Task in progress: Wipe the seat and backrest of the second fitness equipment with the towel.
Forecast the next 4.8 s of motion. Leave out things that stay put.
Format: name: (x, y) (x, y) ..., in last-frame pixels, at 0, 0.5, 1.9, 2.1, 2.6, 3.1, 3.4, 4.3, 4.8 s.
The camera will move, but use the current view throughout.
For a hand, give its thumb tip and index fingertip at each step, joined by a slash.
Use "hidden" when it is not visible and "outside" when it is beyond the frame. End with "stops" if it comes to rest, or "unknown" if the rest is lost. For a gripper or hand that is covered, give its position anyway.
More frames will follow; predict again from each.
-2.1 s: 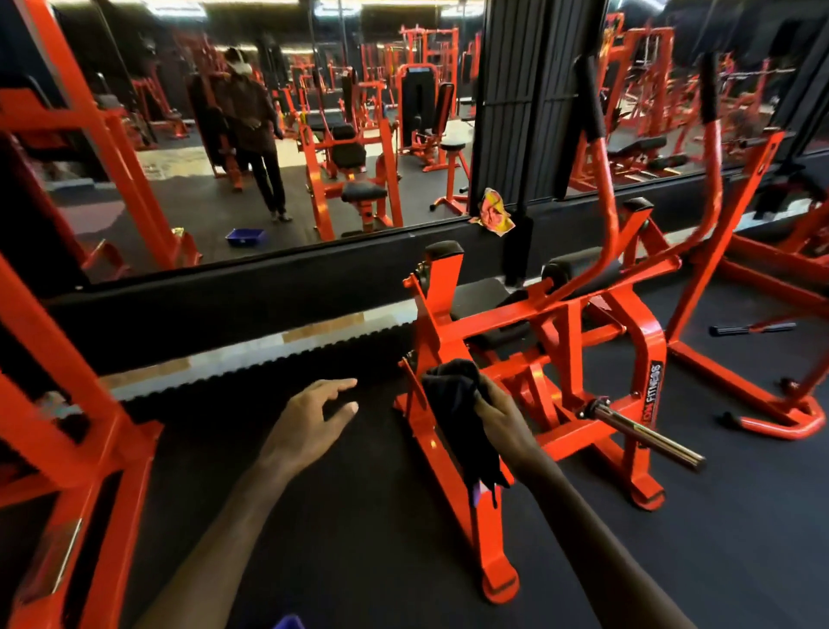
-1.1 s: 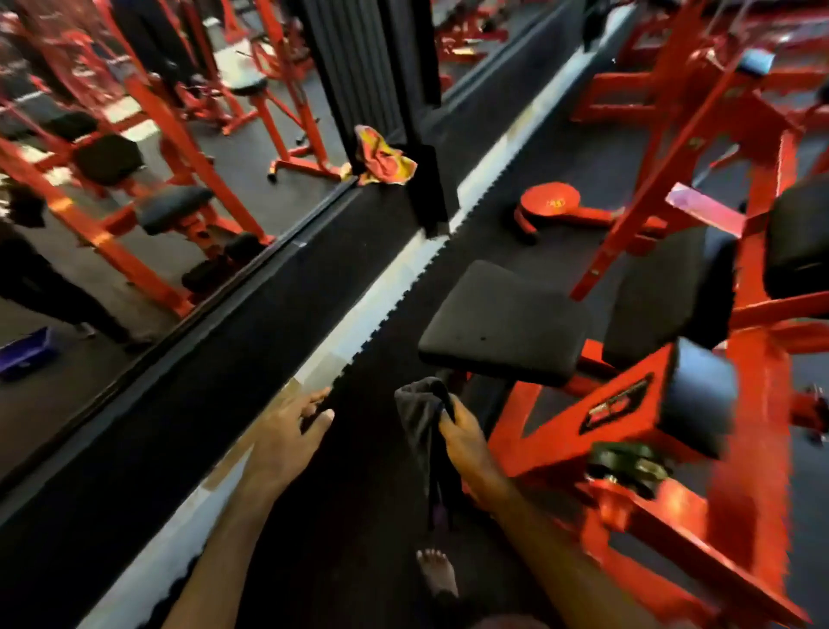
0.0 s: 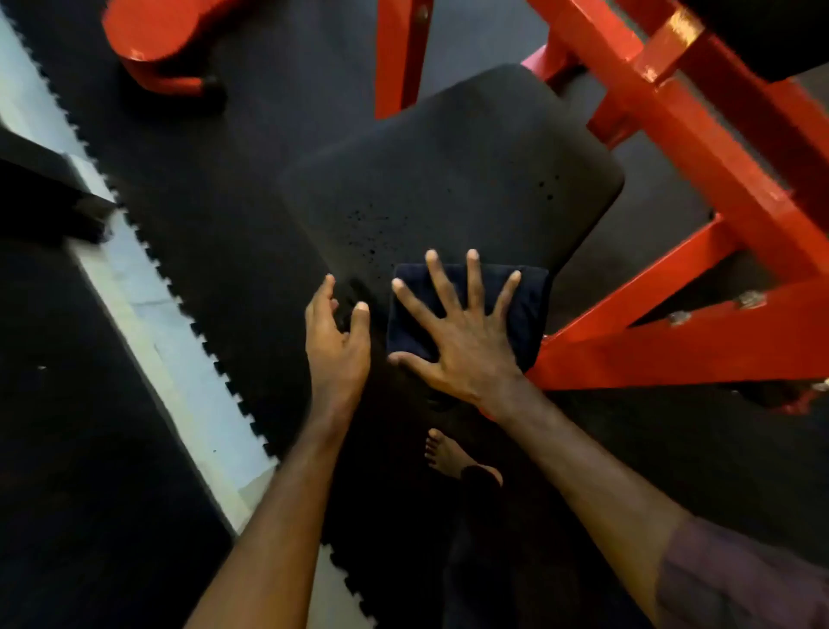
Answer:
dark navy towel: (469, 309) (481, 304) (547, 257) (514, 272) (575, 234) (596, 199) (605, 192) (587, 156) (555, 124)
left hand: (360, 305)/(330, 275) (371, 294)/(335, 277) (391, 314)/(349, 312) stops
right hand: (397, 352)/(408, 278) (424, 331)/(426, 278) (494, 292)/(487, 244) (482, 312)/(469, 267) (530, 276)/(520, 230) (533, 211)/(536, 169) (562, 230)/(555, 184) (534, 166)/(536, 123) (494, 124)/(501, 86)

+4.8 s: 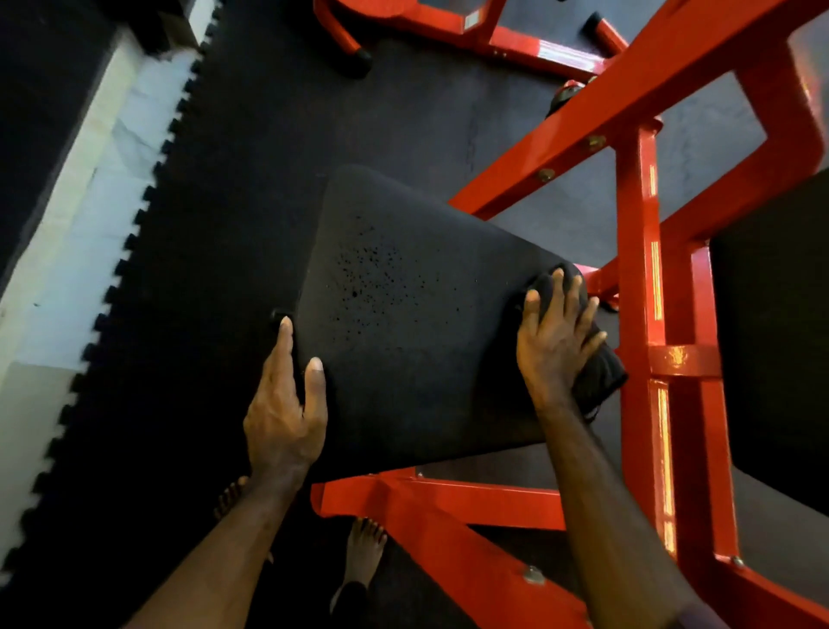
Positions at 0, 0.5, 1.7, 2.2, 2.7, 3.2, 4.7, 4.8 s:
dark navy towel: (573, 340) (568, 305) (545, 275) (512, 293) (503, 324) (514, 329) (414, 349) (405, 343)
left hand: (315, 362)/(282, 321) (315, 362)/(282, 322) (311, 360)/(281, 320) (311, 362)/(280, 320) (311, 362)/(280, 321) (311, 361)/(281, 319) (290, 365)/(279, 328) (275, 368)/(272, 333)
right hand: (532, 296)/(559, 275) (522, 279)/(543, 251) (479, 246)/(494, 216) (447, 285)/(456, 244) (453, 338)/(460, 289) (454, 329)/(466, 285) (362, 380)/(356, 330) (343, 360)/(350, 311)

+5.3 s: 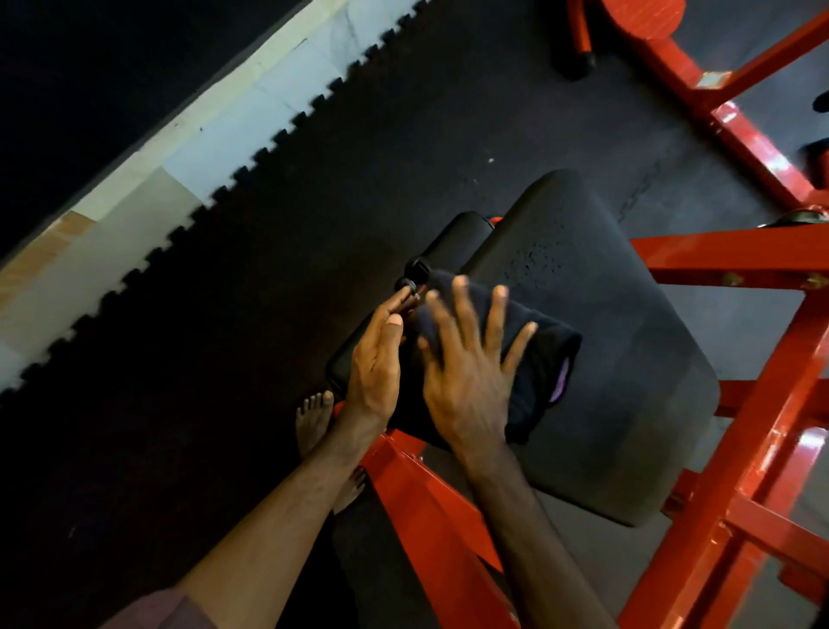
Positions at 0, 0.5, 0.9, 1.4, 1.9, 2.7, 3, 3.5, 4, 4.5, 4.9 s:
dark navy towel: (499, 353) (517, 348) (554, 356) (609, 374) (646, 350) (674, 323) (659, 298) (642, 282) (624, 252) (582, 234) (569, 239)
left hand: (395, 320)/(405, 295) (425, 312)/(432, 289) (455, 320)/(445, 279) (471, 324)/(453, 279) (470, 324)/(456, 279) (470, 323)/(454, 277) (474, 324)/(457, 278) (472, 324)/(456, 277) (471, 322)/(454, 275) stops
right hand: (423, 357)/(433, 309) (460, 357)/(463, 306) (496, 368)/(505, 318) (550, 359)/(567, 315) (595, 317)/(616, 284) (628, 294)/(652, 263) (609, 283)/(628, 244) (585, 267)/(607, 227) (567, 228)/(586, 187) (514, 216)/(520, 178) (507, 244)/(507, 199)

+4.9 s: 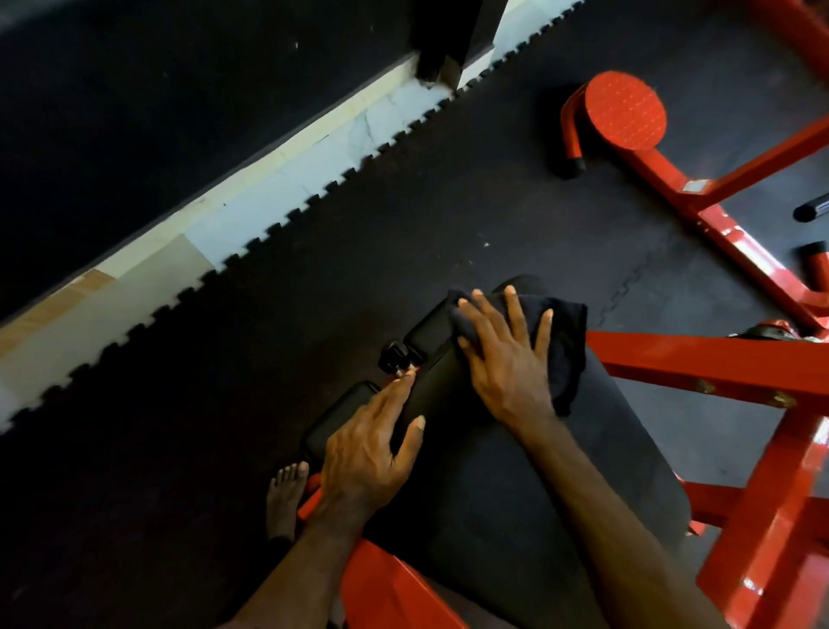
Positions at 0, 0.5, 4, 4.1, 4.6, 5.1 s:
dark navy towel: (523, 344) (551, 314) outside outside (646, 605) (662, 577)
right hand: (466, 343)/(467, 301) (508, 305)/(513, 269) outside/(644, 622) (681, 622)/(669, 605) (686, 581)/(681, 573) (695, 551)/(689, 545)

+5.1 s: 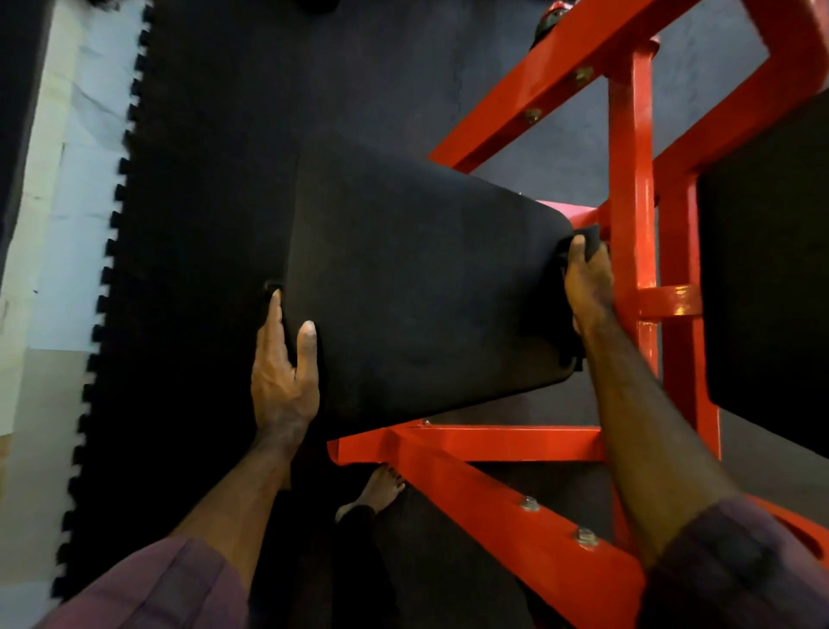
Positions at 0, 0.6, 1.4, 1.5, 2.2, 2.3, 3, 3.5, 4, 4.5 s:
dark navy towel: (574, 285) (565, 253) (487, 187) (500, 194) (432, 164) (415, 157) (338, 123) (290, 163) (284, 205) (296, 321)
left hand: (306, 325)/(272, 296) (305, 325)/(272, 296) (304, 325)/(271, 294) (303, 325)/(270, 292) (301, 323)/(266, 289) (300, 322)/(267, 290) (299, 323)/(270, 296) (301, 325)/(268, 297) (281, 380)/(277, 365) (217, 402)/(225, 387)
right hand: (580, 248)/(581, 248) (568, 211)/(568, 212) (450, 153)/(462, 155) (462, 153)/(480, 160) (376, 129)/(397, 138) (360, 130)/(385, 141) (269, 180)/(287, 167) (269, 259)/(270, 244) (258, 296)/(270, 275) (279, 410)/(269, 391)

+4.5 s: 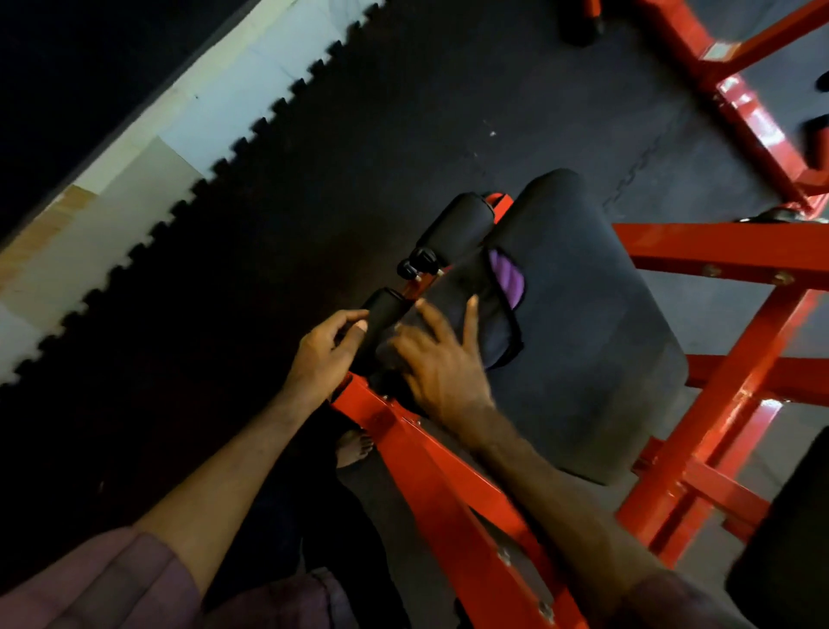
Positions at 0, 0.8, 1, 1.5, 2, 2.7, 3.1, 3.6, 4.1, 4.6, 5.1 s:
dark navy towel: (464, 309) outside outside outside outside outside outside outside outside outside outside
left hand: (363, 324)/(371, 315) (622, 413)/(632, 393) (741, 519)/(755, 494) outside/(777, 617) outside/(784, 607) outside/(786, 604) outside/(786, 604) outside/(788, 616) outside/(793, 615) outside/(779, 597) outside/(789, 588)
right hand: (406, 365)/(402, 342) (805, 515)/(764, 483) outside outside outside outside outside outside outside outside outside

